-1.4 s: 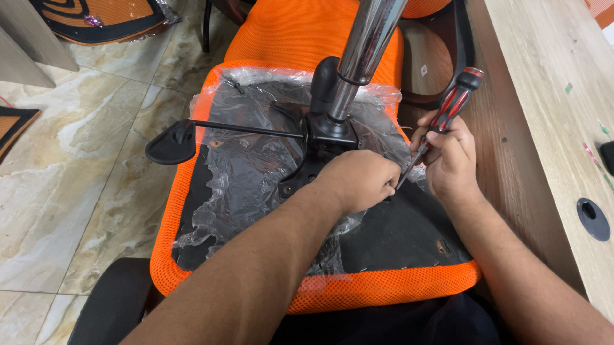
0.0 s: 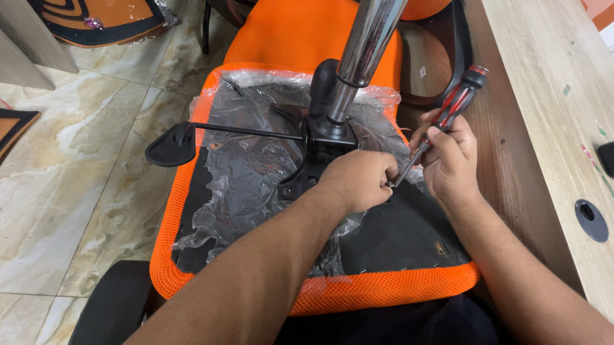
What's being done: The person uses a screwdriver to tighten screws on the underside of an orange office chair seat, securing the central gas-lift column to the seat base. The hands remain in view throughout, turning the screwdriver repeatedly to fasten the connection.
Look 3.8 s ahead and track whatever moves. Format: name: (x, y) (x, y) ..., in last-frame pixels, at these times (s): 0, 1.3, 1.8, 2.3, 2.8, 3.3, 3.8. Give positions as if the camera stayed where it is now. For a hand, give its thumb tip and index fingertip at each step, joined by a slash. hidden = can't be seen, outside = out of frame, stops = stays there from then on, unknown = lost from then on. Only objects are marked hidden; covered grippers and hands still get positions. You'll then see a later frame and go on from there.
red and black screwdriver: (443, 120) (449, 116) (443, 111) (438, 109) stops
right hand: (434, 131)/(428, 118) (439, 133)/(438, 105) (418, 134)/(440, 104) (418, 130)/(442, 101) (416, 134)/(440, 103) (419, 139)/(420, 114) (430, 140)/(414, 117)

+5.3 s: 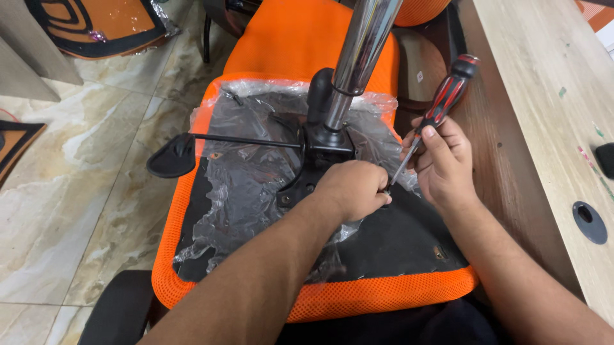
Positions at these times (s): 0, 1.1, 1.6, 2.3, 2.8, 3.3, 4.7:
red and black screwdriver: (435, 116) (429, 117) (422, 115) (427, 119) (432, 119) (434, 121) (438, 121)
right hand: (429, 129)/(420, 123) (429, 130)/(419, 116) (406, 126)/(405, 110) (424, 129)/(418, 107) (423, 128)/(419, 109) (419, 126)/(422, 111) (429, 135)/(423, 122)

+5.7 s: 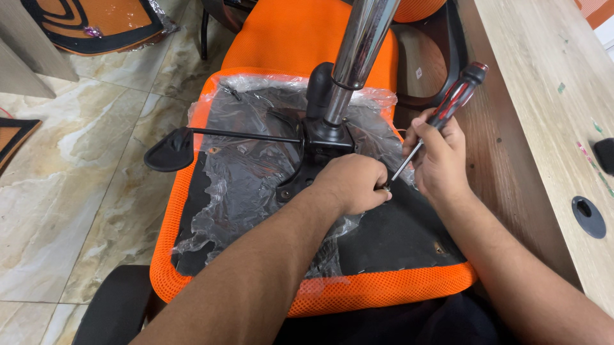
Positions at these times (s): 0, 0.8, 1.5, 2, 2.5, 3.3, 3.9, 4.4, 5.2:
right hand: (417, 123)/(421, 119) (418, 122)/(415, 112) (421, 129)/(419, 117) (414, 124)/(425, 120) (413, 129)/(422, 122) (418, 126)/(424, 124) (418, 136)/(429, 123) (415, 136)/(424, 120) (421, 128)/(437, 116)

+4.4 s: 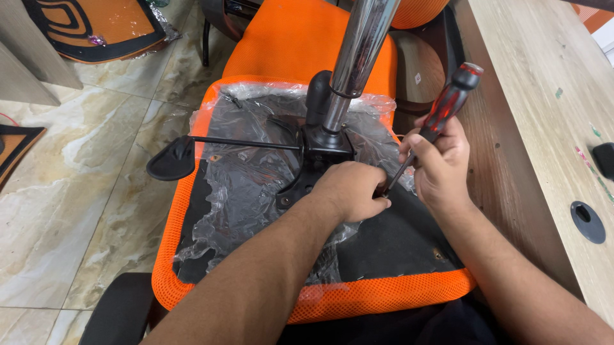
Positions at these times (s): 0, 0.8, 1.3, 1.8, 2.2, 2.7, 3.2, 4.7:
right hand: (414, 138)/(422, 122) (419, 131)/(435, 118) (415, 134)/(436, 113) (419, 139)/(427, 112) (427, 133)/(422, 117) (415, 129)/(422, 121) (415, 134)/(424, 126) (428, 128)/(419, 121)

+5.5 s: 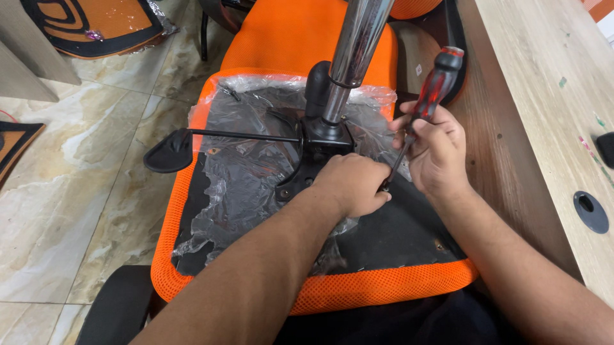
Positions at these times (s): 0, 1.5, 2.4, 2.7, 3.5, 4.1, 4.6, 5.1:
red and black screwdriver: (423, 113) (445, 123) (425, 117) (433, 122) (429, 118) (432, 119) (446, 129) (440, 123)
right hand: (420, 124)/(410, 110) (431, 119)/(424, 121) (467, 111)/(410, 118) (494, 109)/(416, 128) (446, 112)/(416, 116) (473, 108)/(426, 111) (453, 112)/(434, 114) (424, 119)/(431, 110)

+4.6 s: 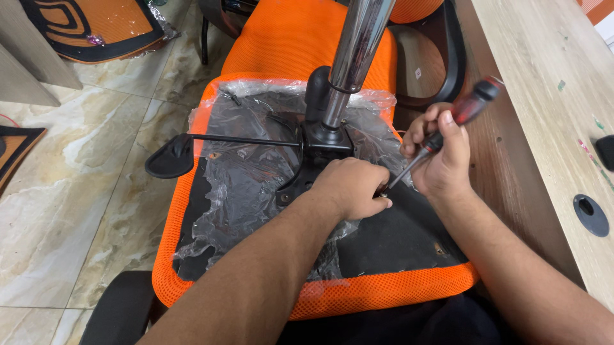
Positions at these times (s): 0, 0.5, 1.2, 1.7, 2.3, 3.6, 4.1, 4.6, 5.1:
red and black screwdriver: (443, 132) (437, 126) (441, 126) (425, 122) (425, 122) (437, 125) (435, 124) (439, 127) (420, 122)
right hand: (450, 115)/(432, 117) (422, 122)/(429, 113) (410, 122)/(420, 128) (438, 126)/(409, 116) (435, 126)/(410, 119) (433, 128)/(427, 137) (426, 132)/(416, 130) (412, 128)/(418, 133) (432, 124)/(413, 123)

